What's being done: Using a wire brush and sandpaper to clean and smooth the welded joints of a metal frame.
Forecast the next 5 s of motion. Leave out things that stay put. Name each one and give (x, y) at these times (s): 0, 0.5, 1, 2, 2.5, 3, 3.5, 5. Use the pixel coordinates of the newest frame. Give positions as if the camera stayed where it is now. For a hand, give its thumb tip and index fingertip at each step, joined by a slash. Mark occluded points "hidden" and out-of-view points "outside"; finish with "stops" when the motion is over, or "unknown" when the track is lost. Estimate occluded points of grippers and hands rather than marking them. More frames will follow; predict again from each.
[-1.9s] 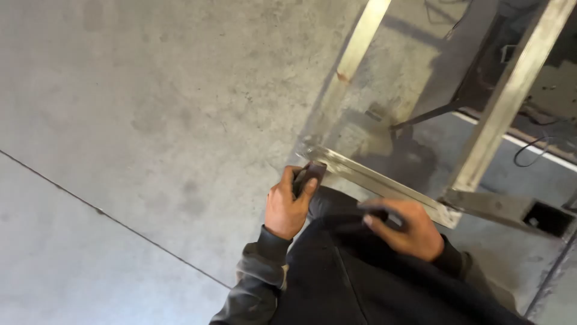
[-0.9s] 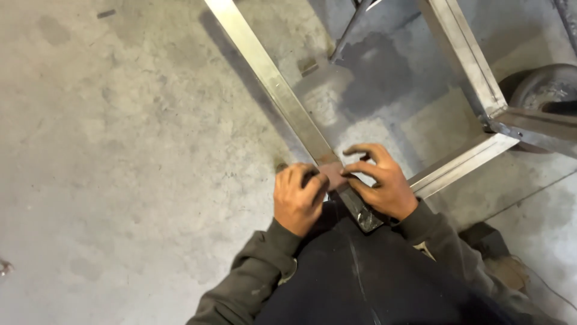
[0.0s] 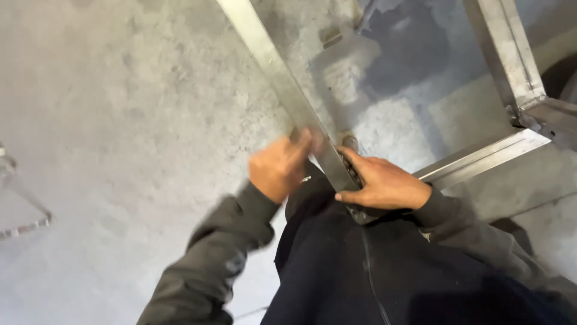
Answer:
folded brown sandpaper: (308, 142) (306, 146) (305, 165) (328, 167) (330, 163) (329, 192) (331, 172) (324, 155)
left hand: (298, 147)/(312, 129) (299, 157)/(291, 121) (325, 173)/(308, 145) (327, 175)/(313, 165) (317, 166)/(312, 154) (311, 197)/(330, 180) (322, 168)/(328, 166) (323, 157)/(324, 140)
right hand: (340, 203)/(338, 152) (321, 154)/(331, 143) (325, 180)/(322, 170) (333, 201)/(327, 151) (342, 169)/(340, 142) (342, 191)/(341, 174) (335, 171)/(333, 167) (331, 165)/(334, 144)

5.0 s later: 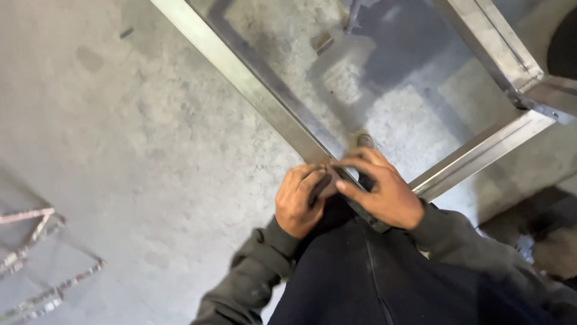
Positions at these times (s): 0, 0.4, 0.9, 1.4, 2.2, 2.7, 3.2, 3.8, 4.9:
folded brown sandpaper: (327, 181) (315, 181) (324, 168) (321, 166) (312, 147) (309, 142) (315, 146) (312, 137) (326, 182)
left hand: (326, 184)/(325, 167) (315, 182)/(313, 169) (331, 193)/(322, 165) (318, 170)/(331, 155) (301, 157)/(323, 142) (298, 153)/(321, 139) (304, 156)/(328, 132) (309, 146)/(326, 134) (327, 196)/(346, 183)
right hand: (336, 188)/(335, 166) (325, 193)/(330, 197) (328, 171)/(333, 158) (340, 211)/(350, 171) (334, 198)/(336, 159) (440, 204)/(474, 176) (404, 191)/(399, 181) (409, 183)/(402, 187) (409, 181)/(398, 181)

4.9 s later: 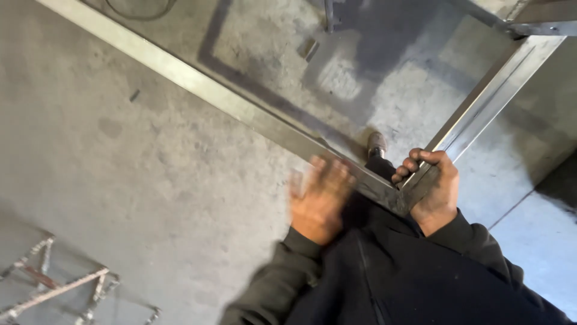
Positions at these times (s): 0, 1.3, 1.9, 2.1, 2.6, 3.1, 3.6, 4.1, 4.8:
folded brown sandpaper: (335, 176) (362, 176) (340, 168) (337, 176) (345, 181) (341, 176) (315, 159) (319, 156) (343, 178)
left hand: (341, 190)/(357, 171) (411, 162)/(359, 164) (354, 169)/(347, 163) (342, 170)/(309, 171) (356, 177)/(343, 170) (323, 172)/(329, 160) (308, 159)/(307, 150) (310, 155)/(309, 146) (333, 175)/(341, 167)
right hand: (427, 152)/(416, 156) (462, 189)/(435, 156) (369, 168)/(343, 139) (331, 168)/(328, 155) (337, 176)/(335, 153) (331, 171)/(335, 151) (311, 154)/(303, 111) (314, 150)/(308, 102) (341, 174)/(334, 126)

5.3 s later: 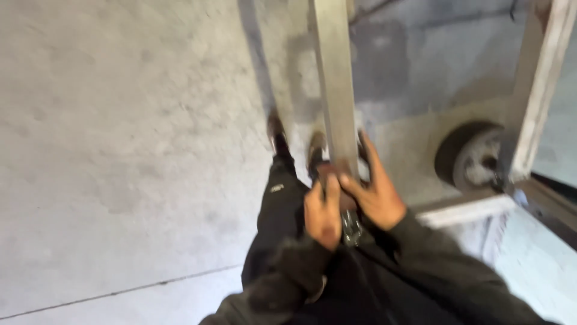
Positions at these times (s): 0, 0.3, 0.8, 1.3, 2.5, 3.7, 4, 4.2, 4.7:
folded brown sandpaper: (336, 182) (338, 184) (330, 179) (334, 151) (342, 194) (337, 169) (338, 182) (338, 158) (338, 165)
left hand: (334, 182)/(342, 185) (339, 174)/(341, 189) (332, 168)/(326, 195) (335, 143)/(326, 177) (346, 186)/(329, 210) (335, 151)/(318, 180) (319, 181)/(331, 157) (344, 150)/(324, 179) (341, 155)/(322, 182)
right hand: (339, 178)/(364, 132) (338, 183)/(359, 139) (330, 170)/(347, 136) (336, 142)/(347, 115) (344, 188)/(367, 170) (339, 154)/(362, 136) (339, 173)/(358, 156) (338, 145)/(364, 138) (342, 152)/(366, 127)

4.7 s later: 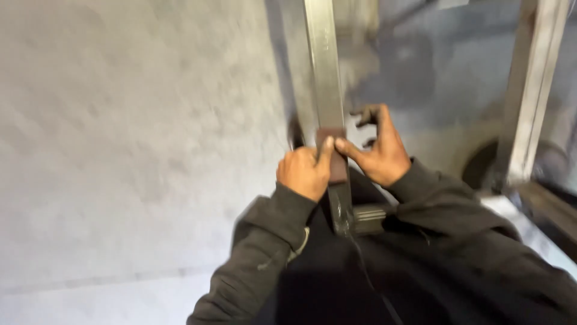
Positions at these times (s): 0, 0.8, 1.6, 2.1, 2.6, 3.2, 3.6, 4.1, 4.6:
folded brown sandpaper: (333, 153) (334, 166) (332, 187) (238, 160) (279, 176) (333, 162) (331, 193) (333, 161) (345, 161)
left hand: (334, 143)/(319, 170) (327, 148)/(313, 167) (330, 164)/(319, 193) (227, 157)/(243, 182) (268, 175)/(288, 193) (338, 159)/(331, 133) (344, 196)/(330, 180) (336, 158)/(346, 158) (350, 159)/(358, 159)
right hand: (337, 141)/(362, 119) (337, 150)/(369, 112) (328, 177)/(349, 152) (320, 248)/(318, 191) (293, 80)/(307, 33) (344, 177)/(350, 151) (344, 199)/(349, 191) (356, 204)/(370, 168) (330, 195)/(352, 140)

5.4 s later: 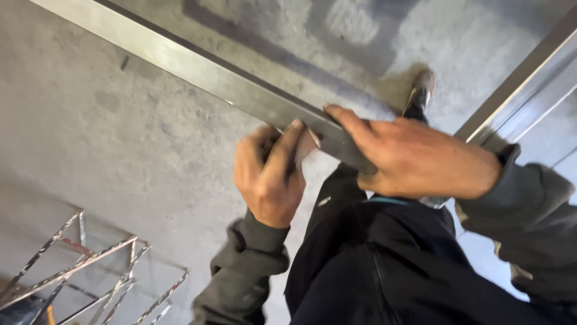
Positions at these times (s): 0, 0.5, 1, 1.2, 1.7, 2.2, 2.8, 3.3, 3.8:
folded brown sandpaper: (301, 144) (333, 168) (331, 160) (349, 169) (322, 150) (304, 143) (318, 151) (299, 143) (325, 157)
left hand: (302, 136)/(295, 120) (323, 159)/(331, 149) (323, 165)/(325, 156) (337, 173)/(338, 143) (320, 144)/(312, 131) (301, 151)/(294, 119) (319, 148)/(310, 133) (298, 151)/(289, 122) (326, 152)/(320, 138)
right hand: (369, 179)/(332, 105) (377, 180)/(332, 105) (373, 178)/(328, 102) (372, 179)/(329, 102) (365, 170)/(327, 96) (366, 171)/(326, 101) (362, 172)/(326, 93) (362, 174)/(329, 86) (367, 178)/(336, 86)

